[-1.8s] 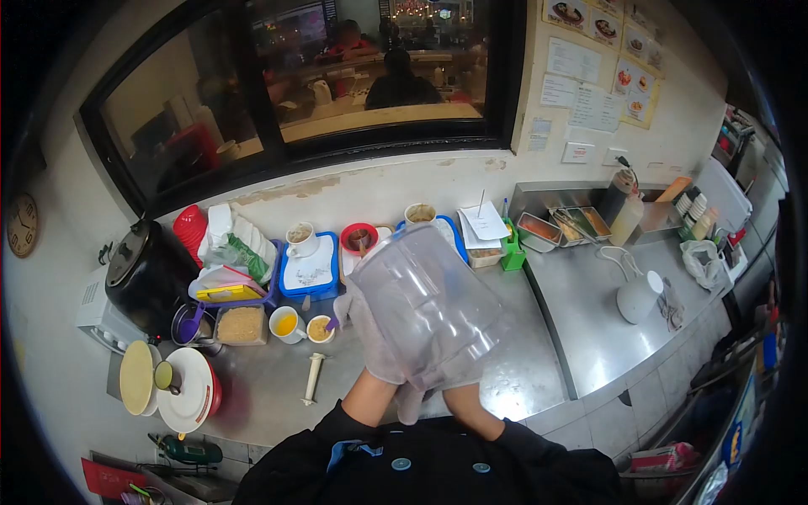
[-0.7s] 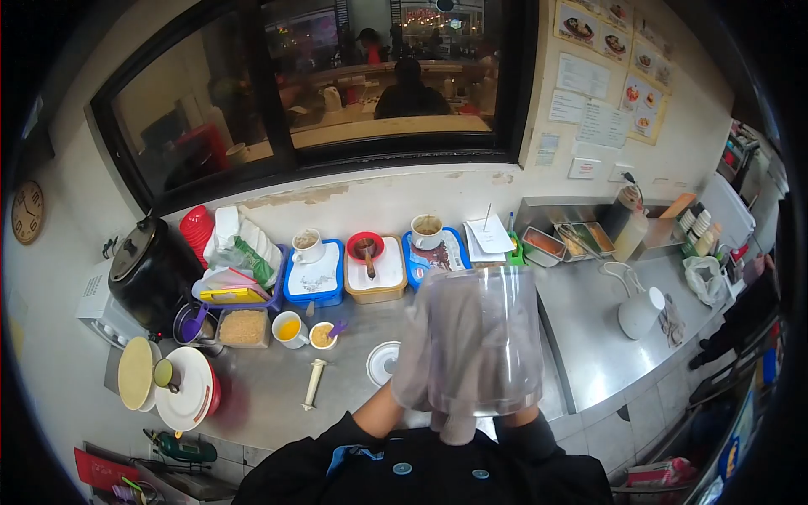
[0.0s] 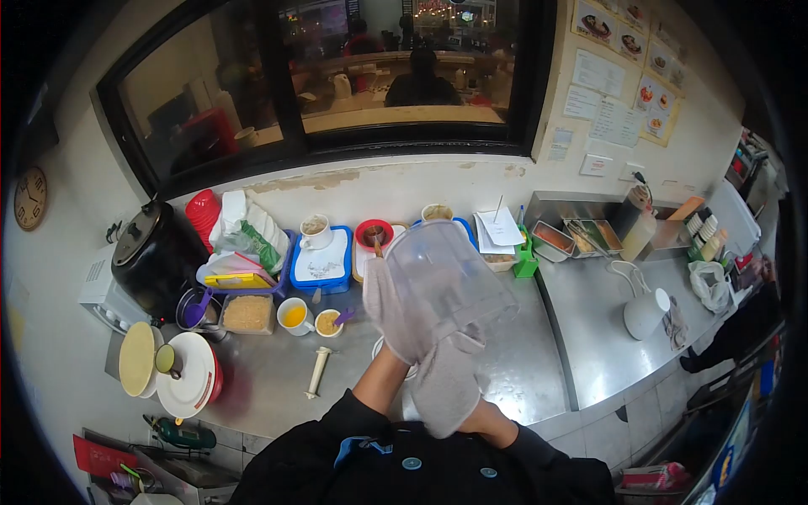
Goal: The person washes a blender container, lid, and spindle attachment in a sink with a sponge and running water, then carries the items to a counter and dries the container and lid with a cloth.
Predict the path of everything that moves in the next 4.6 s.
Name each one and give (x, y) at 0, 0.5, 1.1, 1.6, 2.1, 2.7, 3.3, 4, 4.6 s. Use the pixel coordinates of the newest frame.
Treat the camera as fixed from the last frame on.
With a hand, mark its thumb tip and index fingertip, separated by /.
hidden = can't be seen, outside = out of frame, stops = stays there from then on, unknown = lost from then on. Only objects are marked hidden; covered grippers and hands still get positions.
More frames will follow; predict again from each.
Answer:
clear plastic blender container: (444, 284) (481, 279) (484, 302) (480, 339) (483, 325) (474, 284) (474, 284) (480, 310) (459, 305)
grey drying cloth: (429, 353) (430, 329) (455, 355) (432, 350) (433, 333) (437, 342) (448, 351) stops
left hand: (423, 290)/(427, 272) (424, 280)/(422, 257) (425, 312)/(422, 290) (430, 309)/(444, 303) (428, 304)/(428, 283) (414, 299)/(410, 279) (411, 309)/(421, 291) (412, 307)/(408, 283) (389, 297)/(403, 283)
right hand: (423, 385)/(418, 354) (462, 343)/(460, 319) (472, 355)/(472, 337) (458, 363)/(450, 330) (442, 354)/(438, 314) (468, 364)/(461, 346) (481, 344)/(476, 337) (515, 323)/(483, 305) (499, 351)/(485, 328)

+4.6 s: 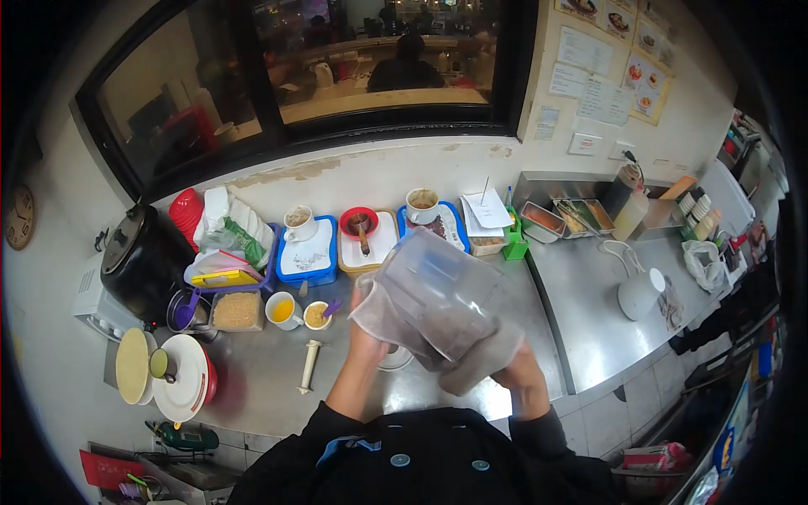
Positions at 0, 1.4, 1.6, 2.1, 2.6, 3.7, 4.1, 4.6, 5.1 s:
clear plastic blender container: (444, 293) (471, 291) (480, 281) (476, 299) (454, 307) (486, 350) (486, 343) (435, 318) (439, 320)
grey drying cloth: (442, 341) (370, 280) (431, 351) (377, 317) (414, 357) (431, 359) (435, 359) (472, 351) (556, 363)
left hand: (371, 288)/(386, 272) (304, 262)/(344, 240) (374, 286)/(402, 269) (373, 292)/(401, 272) (359, 307)/(389, 278) (451, 366)/(453, 292) (440, 367)/(442, 305) (371, 309)/(392, 295) (382, 308)/(400, 269)
right hand: (489, 340)/(473, 316) (539, 324)/(516, 295) (562, 303)/(533, 282) (541, 339)/(524, 313) (482, 367)/(478, 345) (450, 367)/(442, 338) (464, 362)/(460, 327) (520, 353)/(517, 314) (562, 343)/(561, 308)

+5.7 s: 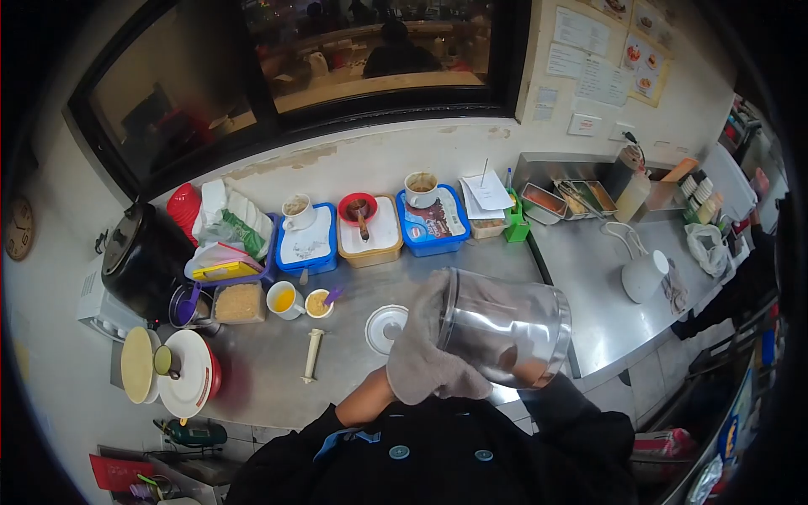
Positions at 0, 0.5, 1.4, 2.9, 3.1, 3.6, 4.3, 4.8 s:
clear plastic blender container: (502, 328) (491, 323) (492, 316) (444, 298) (438, 318) (487, 305) (460, 308) (435, 309)
grey drying cloth: (436, 356) (441, 338) (428, 343) (408, 340) (450, 320) (444, 305) (472, 303) (444, 298)
left hand: (472, 376)/(452, 292) (452, 375)/(447, 297) (461, 371)/(439, 290) (376, 305)/(376, 282) (355, 295)/(388, 278) (320, 281)/(366, 263) (371, 270)/(412, 257) (347, 276)/(423, 261)
right hand: (467, 336)/(454, 305) (466, 345)/(460, 310) (477, 351)/(465, 317) (480, 320)/(483, 305) (507, 310)/(505, 292) (535, 296)/(544, 267) (517, 295)/(522, 276) (486, 288)/(489, 268)

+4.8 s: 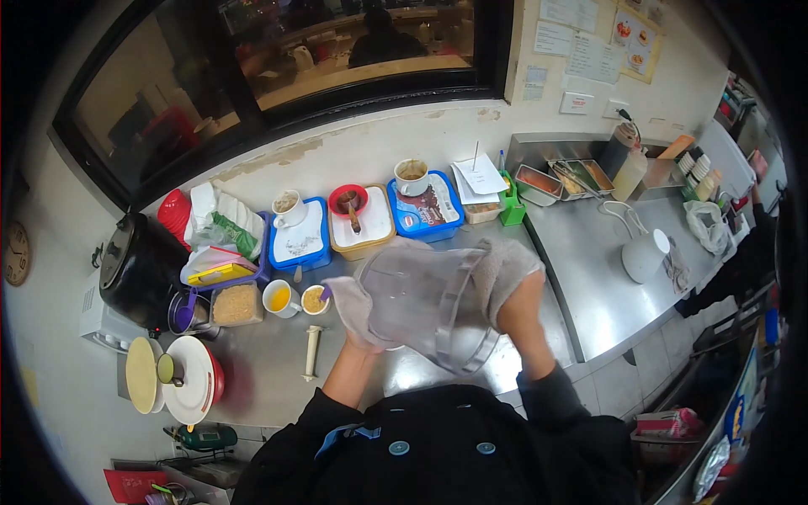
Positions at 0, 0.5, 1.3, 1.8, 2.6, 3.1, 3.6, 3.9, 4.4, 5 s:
clear plastic blender container: (427, 303) (398, 289) (464, 318) (472, 320) (462, 308) (482, 337) (483, 329) (484, 325) (475, 316) (484, 350)
grey drying cloth: (436, 290) (444, 343) (420, 323) (422, 321) (416, 315) (442, 329) (424, 326) (426, 331) (427, 321) (431, 334)
left hand: (333, 274)/(413, 253) (313, 288)/(347, 234) (372, 294)/(394, 267) (414, 313)/(426, 285) (398, 310)/(406, 283) (435, 363)/(429, 274) (417, 363)/(422, 286) (424, 366)/(423, 278) (420, 348)/(419, 280) (423, 373)/(426, 282)
right hand: (480, 278)/(482, 257) (457, 361)/(449, 327) (432, 366)/(424, 331) (439, 350)/(430, 322) (453, 337)/(449, 309) (444, 368)/(433, 344) (443, 361)/(435, 335) (446, 367)/(436, 340) (443, 356)/(436, 328) unknown

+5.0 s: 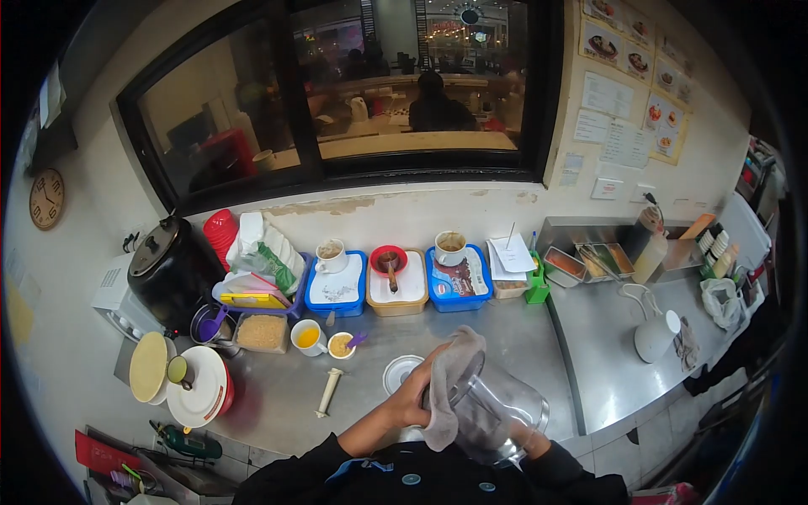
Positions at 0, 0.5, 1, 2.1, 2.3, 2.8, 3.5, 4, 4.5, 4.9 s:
clear plastic blender container: (497, 408) (489, 388) (494, 386) (486, 397) (427, 354) (471, 350) (477, 386) (506, 352) (495, 336) (465, 339)
grey drying cloth: (454, 389) (450, 381) (443, 381) (433, 387) (465, 384) (459, 385) (445, 364) (496, 396) (467, 382) (485, 391)
left hand: (443, 420)/(457, 345) (431, 407)/(446, 349) (441, 414)/(445, 346) (417, 410)/(438, 343) (379, 374)/(399, 331) (412, 356)/(420, 348) (429, 361)/(438, 326) (434, 351)/(454, 346) (436, 334)/(450, 317) (401, 297)/(440, 281)

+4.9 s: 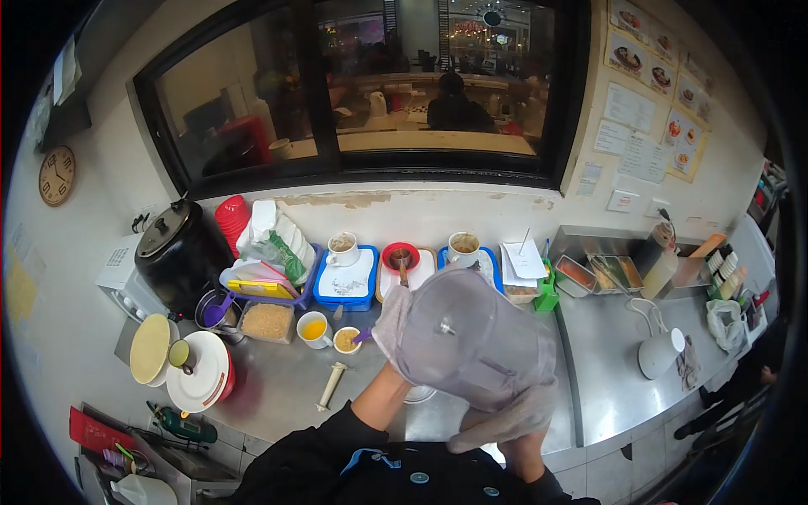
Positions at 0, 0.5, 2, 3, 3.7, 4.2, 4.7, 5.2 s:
clear plastic blender container: (477, 343) (461, 384) (541, 359) (497, 406) (492, 387) (500, 371) (528, 368) (517, 357)
grey drying cloth: (492, 398) (495, 403) (453, 378) (535, 384) (474, 373) (493, 417) (515, 421) (506, 419)
left hand: (416, 297)/(456, 284) (416, 343)/(439, 332) (435, 346)/(460, 324) (468, 376)/(489, 369) (442, 379)/(459, 363) (442, 362)/(457, 348) (482, 444)/(475, 434) (420, 406)/(418, 350)
right hand: (507, 408)/(512, 382) (531, 392)/(508, 378) (578, 390)/(591, 374) (532, 395)/(542, 362) (540, 359)/(538, 348) (518, 415)/(514, 407) (552, 383)/(553, 388) (547, 379)/(550, 381)

